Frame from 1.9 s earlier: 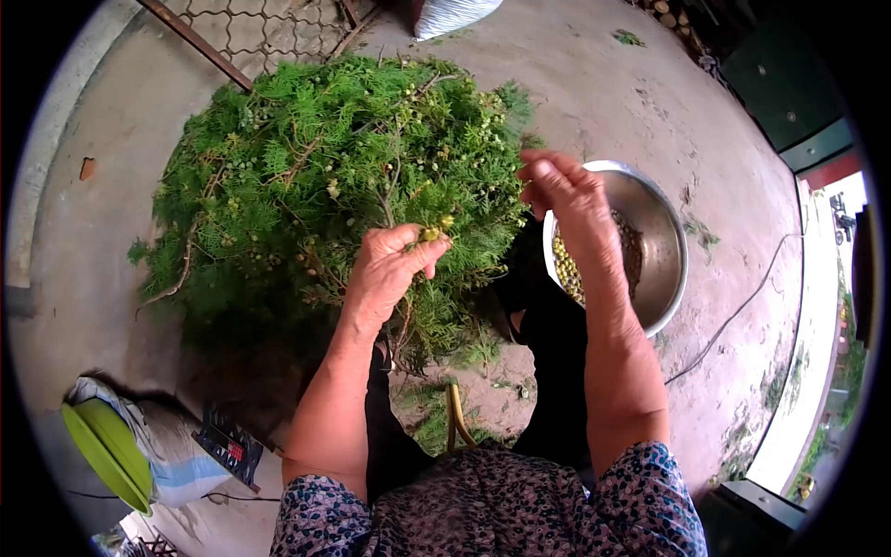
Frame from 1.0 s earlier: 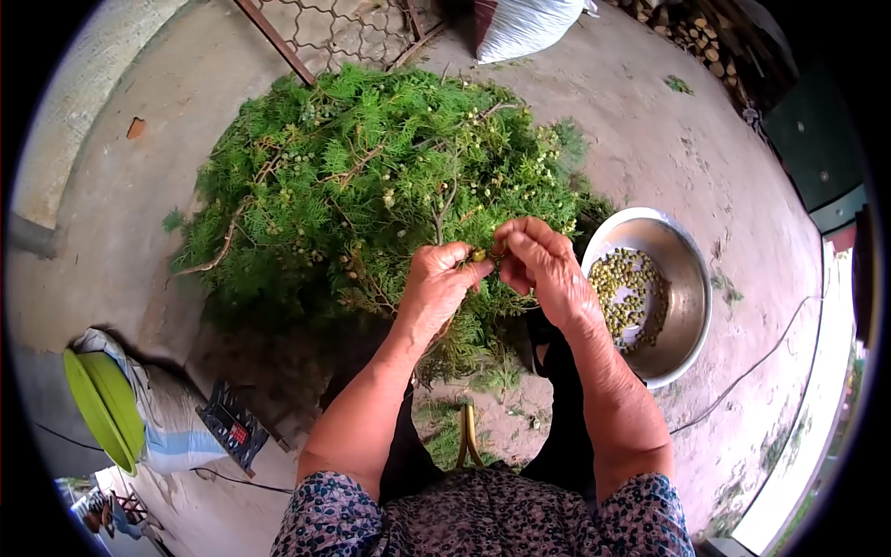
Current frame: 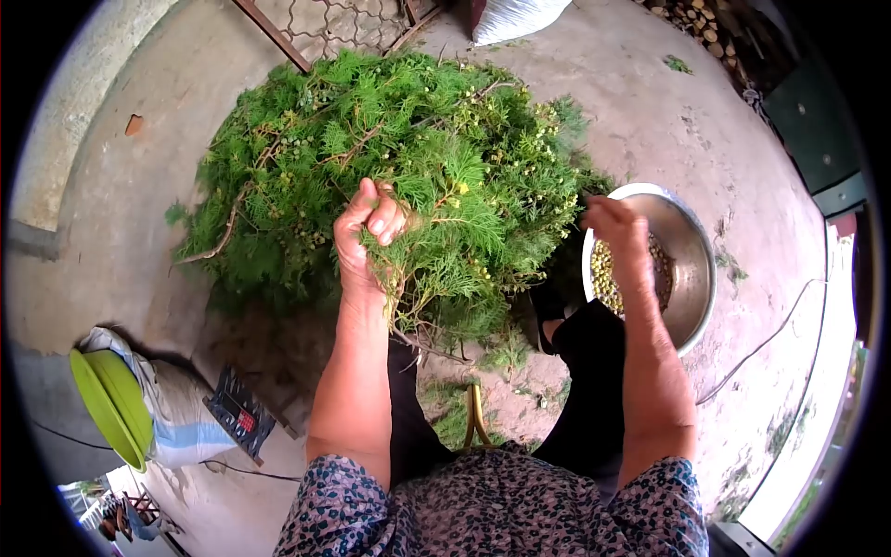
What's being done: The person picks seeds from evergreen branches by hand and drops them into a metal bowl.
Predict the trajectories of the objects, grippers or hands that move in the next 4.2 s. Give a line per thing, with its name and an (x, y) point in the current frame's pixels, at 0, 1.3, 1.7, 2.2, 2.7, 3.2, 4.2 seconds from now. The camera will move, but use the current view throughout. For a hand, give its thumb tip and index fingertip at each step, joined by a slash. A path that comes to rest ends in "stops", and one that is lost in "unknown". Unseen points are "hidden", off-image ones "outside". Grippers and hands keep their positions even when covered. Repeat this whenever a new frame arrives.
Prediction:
leafy evergreen branch with thin stem: (434, 251) (453, 263) (453, 258) (454, 259) (465, 263) stops
left hand: (362, 178)/(380, 206) (455, 220)/(456, 218) (442, 206)/(443, 211) (450, 214)/(446, 213) (469, 219)/(465, 200) (475, 226)/(469, 203) (466, 228)/(469, 210)
right hand: (593, 210)/(590, 204) (507, 189)/(497, 191) (483, 198)/(479, 190) (472, 198)/(475, 192) (491, 184)/(484, 189) (478, 196)/(483, 206) (481, 218)/(479, 204)

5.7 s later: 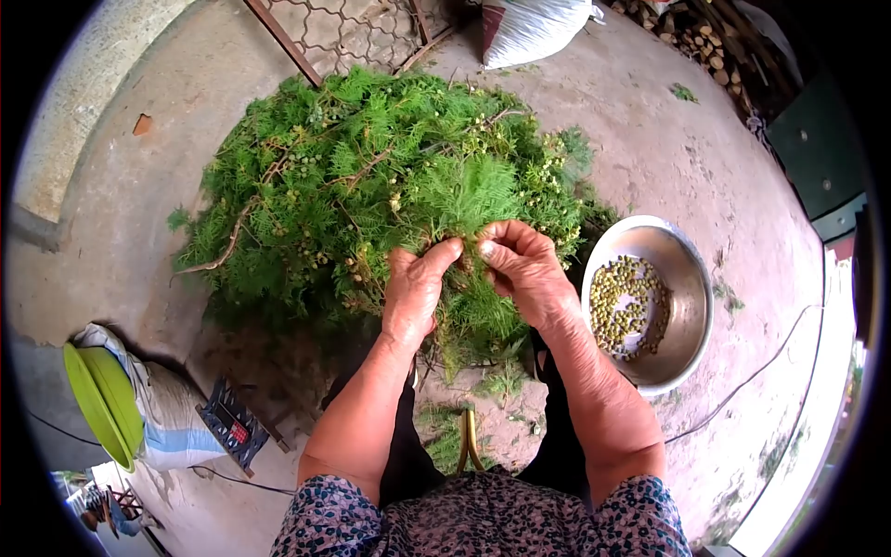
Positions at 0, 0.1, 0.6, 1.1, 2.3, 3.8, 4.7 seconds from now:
leafy evergreen branch with thin stem: (471, 272) (473, 272) (457, 271) (470, 275) (399, 319) (458, 417) (473, 428)
left hand: (459, 241)/(462, 231) (463, 244)/(466, 233) (442, 239)/(439, 231) (482, 257)/(471, 231) (313, 271)/(330, 273) (456, 417)/(465, 392) (485, 424)/(487, 421)
right hand: (484, 240)/(484, 240) (476, 241)/(478, 242) (527, 213)/(512, 212) (495, 235)/(492, 227) (584, 294)/(579, 295) (507, 446)/(503, 433) (505, 413)/(514, 402)

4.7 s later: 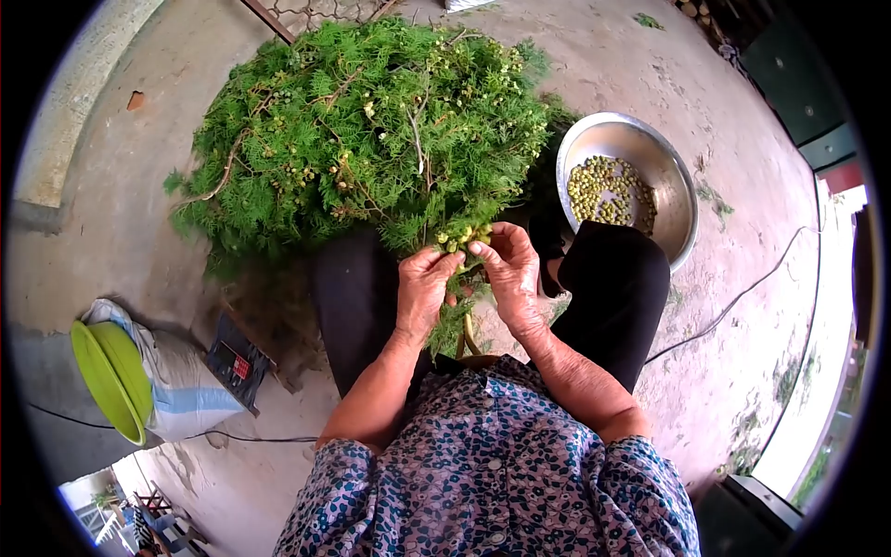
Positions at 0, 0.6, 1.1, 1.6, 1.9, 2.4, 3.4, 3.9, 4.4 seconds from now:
leafy evergreen branch with thin stem: (450, 262) (464, 270) (470, 275) (466, 279) (468, 283) (470, 282) (459, 277) stops
left hand: (461, 254)/(463, 255) (462, 266)/(460, 274) (472, 274)/(471, 278) (466, 276)/(470, 273) (469, 277)/(473, 275) (471, 277)/(476, 273) (456, 266)/(462, 261) (466, 273)/(467, 262) (468, 271)/(469, 260)
right hand: (479, 240)/(487, 231) (530, 223)/(531, 229) (502, 240)/(503, 243) (504, 254)/(483, 254) (494, 259)/(483, 263) (491, 259)/(484, 251) (506, 247)/(494, 247) (491, 259)/(481, 260) (494, 253)/(488, 257)

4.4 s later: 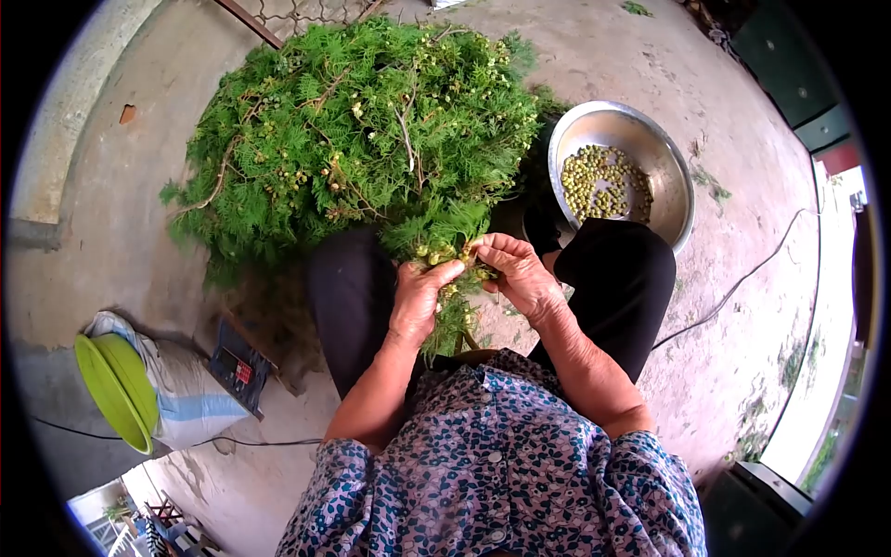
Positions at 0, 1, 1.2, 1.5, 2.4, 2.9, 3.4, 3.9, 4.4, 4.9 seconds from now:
left hand: (459, 265)/(460, 254) (459, 261)/(458, 261) (449, 256)/(449, 259) (442, 253)/(442, 259) (442, 254)/(448, 249) (455, 258)/(455, 258) (456, 259)/(459, 260) (461, 262)/(461, 266) (457, 260)/(455, 253) (464, 265)/(462, 258)
right hand: (484, 246)/(479, 250) (479, 252)/(475, 252) (503, 235)/(498, 236) (474, 260)/(467, 254) (664, 186)/(633, 186) (480, 248)/(472, 233) (496, 228)/(489, 233) (465, 256)/(466, 252) (468, 256)/(466, 236) (509, 219)/(499, 221)

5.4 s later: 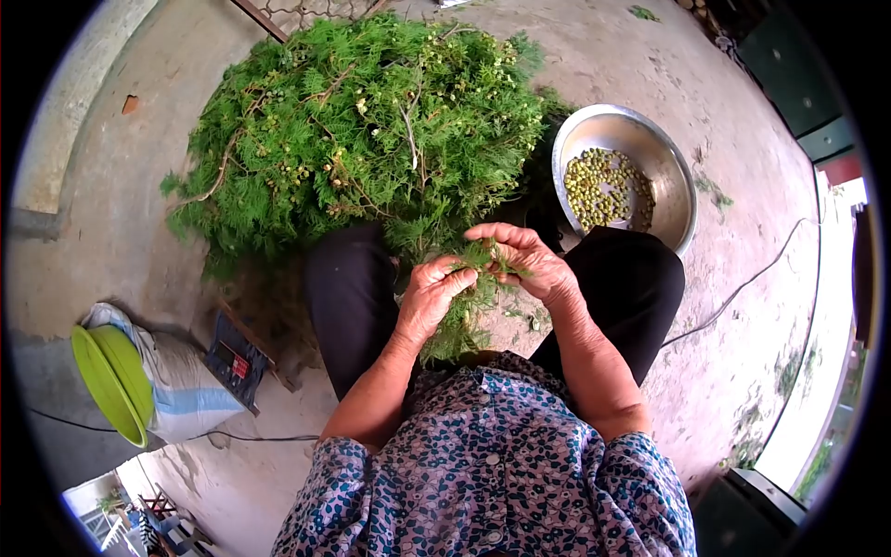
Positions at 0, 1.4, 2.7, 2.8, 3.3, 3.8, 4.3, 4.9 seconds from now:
leafy evergreen branch with thin stem: (466, 285) (417, 243) (410, 173) (427, 170) (638, 133) hidden hidden hidden
left hand: (473, 274)/(474, 271) (400, 219)/(406, 208) (428, 220)/(435, 219) (432, 221)/(438, 223) (464, 217)/(470, 214) (430, 207)/(436, 201) (282, 149)/(287, 146) (237, 156)/(243, 154)
right hand: (493, 245)/(476, 237) (458, 312)/(466, 276) (517, 266)/(525, 236) (518, 265)/(526, 236) (693, 222)/(688, 233) (723, 463)/(721, 463) (717, 247)/(717, 236) (422, 143)/(422, 149)

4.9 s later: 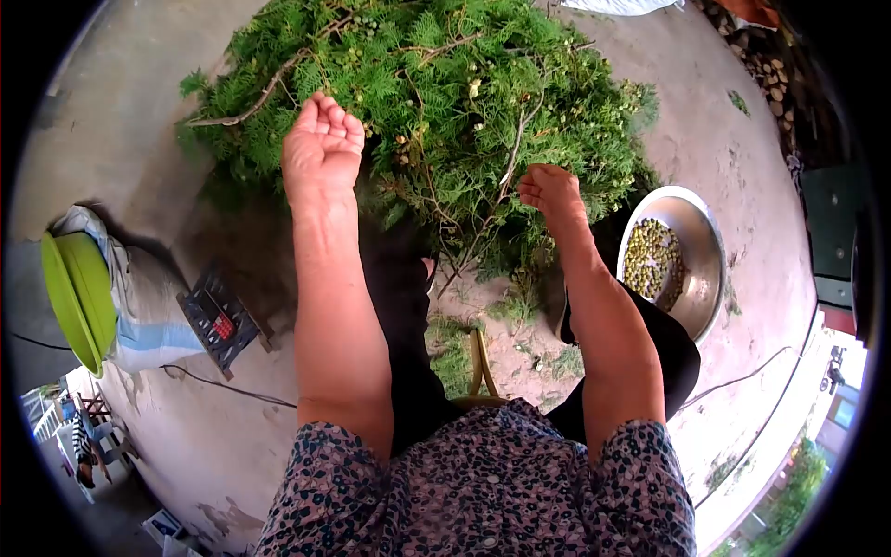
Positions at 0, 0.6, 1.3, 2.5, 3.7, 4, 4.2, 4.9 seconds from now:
evergreen branch with thick pale stem: (521, 132) (523, 119) (631, 81) (595, 122) (599, 126) stops
left hand: (308, 98)/(318, 99) (342, 79)/(352, 80) (490, 78)/(496, 78) (584, 128)/(585, 121) (581, 108)/(574, 119) (592, 113)/(593, 122) (584, 105)/(584, 121) (570, 99)/(579, 116)
right hand: (534, 171)/(528, 175) (506, 140)/(509, 140) (614, 109)/(607, 101) (596, 118)/(593, 110) (614, 114)/(606, 107) (604, 118)/(599, 112) (599, 116)/(597, 118) (608, 117)/(597, 112)

